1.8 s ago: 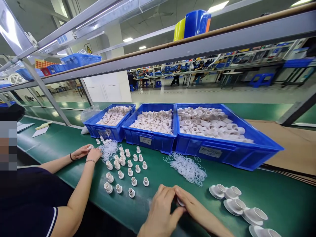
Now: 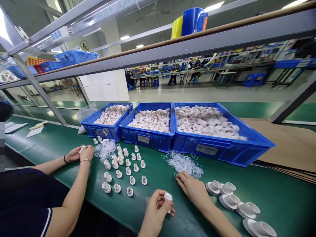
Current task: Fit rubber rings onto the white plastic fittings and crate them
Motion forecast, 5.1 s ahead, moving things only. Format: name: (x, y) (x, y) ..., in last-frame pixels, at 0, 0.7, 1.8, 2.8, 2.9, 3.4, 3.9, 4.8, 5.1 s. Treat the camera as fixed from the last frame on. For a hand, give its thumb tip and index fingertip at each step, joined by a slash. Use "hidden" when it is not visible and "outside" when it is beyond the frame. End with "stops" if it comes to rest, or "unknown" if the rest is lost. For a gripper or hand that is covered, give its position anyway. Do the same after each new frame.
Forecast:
small white plastic fitting: (168, 201) (166, 197) hidden (147, 154) stops
small white plastic fitting: (187, 185) (184, 199) (193, 190) (174, 191) (174, 191) (172, 193) (175, 195) hidden hidden
white fitting with wide collar: (260, 228) (260, 228) (260, 228) (260, 228) (260, 228) (260, 228) (260, 228) (260, 228) (266, 225)
translucent rubber ring: (176, 175) (168, 195) hidden hidden hidden hidden hidden hidden hidden
translucent rubber ring: hidden hidden hidden (183, 179) (183, 178) (175, 192) (176, 191) hidden hidden
left hand: (170, 197)/(170, 196) (169, 197)/(167, 193) (151, 155)/(152, 153) (176, 191)/(176, 186) (177, 191)/(176, 187) (178, 195)/(175, 189) (175, 190)/(172, 190) (133, 145)/(134, 142) (191, 173)/(188, 161)
right hand: (178, 176)/(177, 179) (171, 195)/(175, 204) (188, 175)/(181, 181) (185, 180)/(184, 182) (184, 179)/(184, 183) (177, 191)/(180, 199) (178, 192)/(175, 193) (190, 185)/(188, 192) (258, 217)/(252, 212)

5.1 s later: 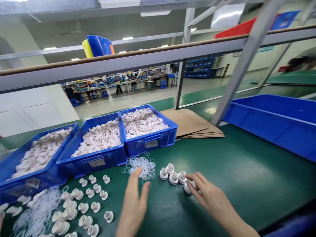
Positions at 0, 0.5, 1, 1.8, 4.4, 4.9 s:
white fitting with wide collar: (190, 187) (192, 183) outside hidden hidden hidden
white fitting with wide collar: (182, 176) (184, 173) outside hidden hidden hidden
white fitting with wide collar: (163, 173) (163, 173) (163, 173) (163, 173) (170, 174) (171, 174)
left hand: (143, 180)/(139, 167) (165, 164)/(167, 160) (165, 163)/(167, 163) (166, 163)/(169, 163) (165, 163)/(174, 166) (166, 163)/(175, 166)
right hand: (185, 184)/(183, 182) (190, 179)/(187, 177) outside (305, 198)/(296, 191) (222, 194)/(216, 187) (179, 176)/(174, 173)

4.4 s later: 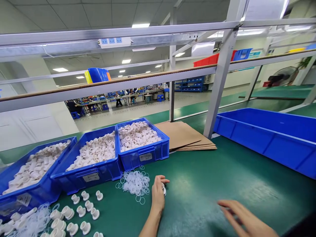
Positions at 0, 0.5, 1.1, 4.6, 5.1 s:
right hand: (212, 209)/(207, 202) (170, 190)/(166, 187) (170, 193)/(167, 193) unknown

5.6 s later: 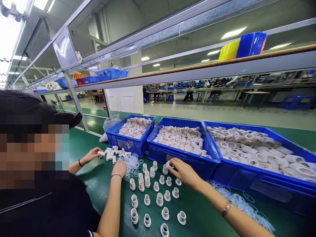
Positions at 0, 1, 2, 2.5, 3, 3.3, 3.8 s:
white plastic collar: (170, 165) outside hidden hidden outside stops
small white plastic fitting: (165, 169) outside hidden hidden outside stops
white plastic collar: hidden hidden outside (132, 215) outside outside outside
small white plastic fitting: (134, 216) (134, 216) (134, 216) (133, 205) outside outside outside
left hand: (129, 162)/(126, 168) (165, 207)/(175, 207) unknown
right hand: (170, 168)/(170, 168) outside outside (133, 222)/(134, 217) outside outside outside

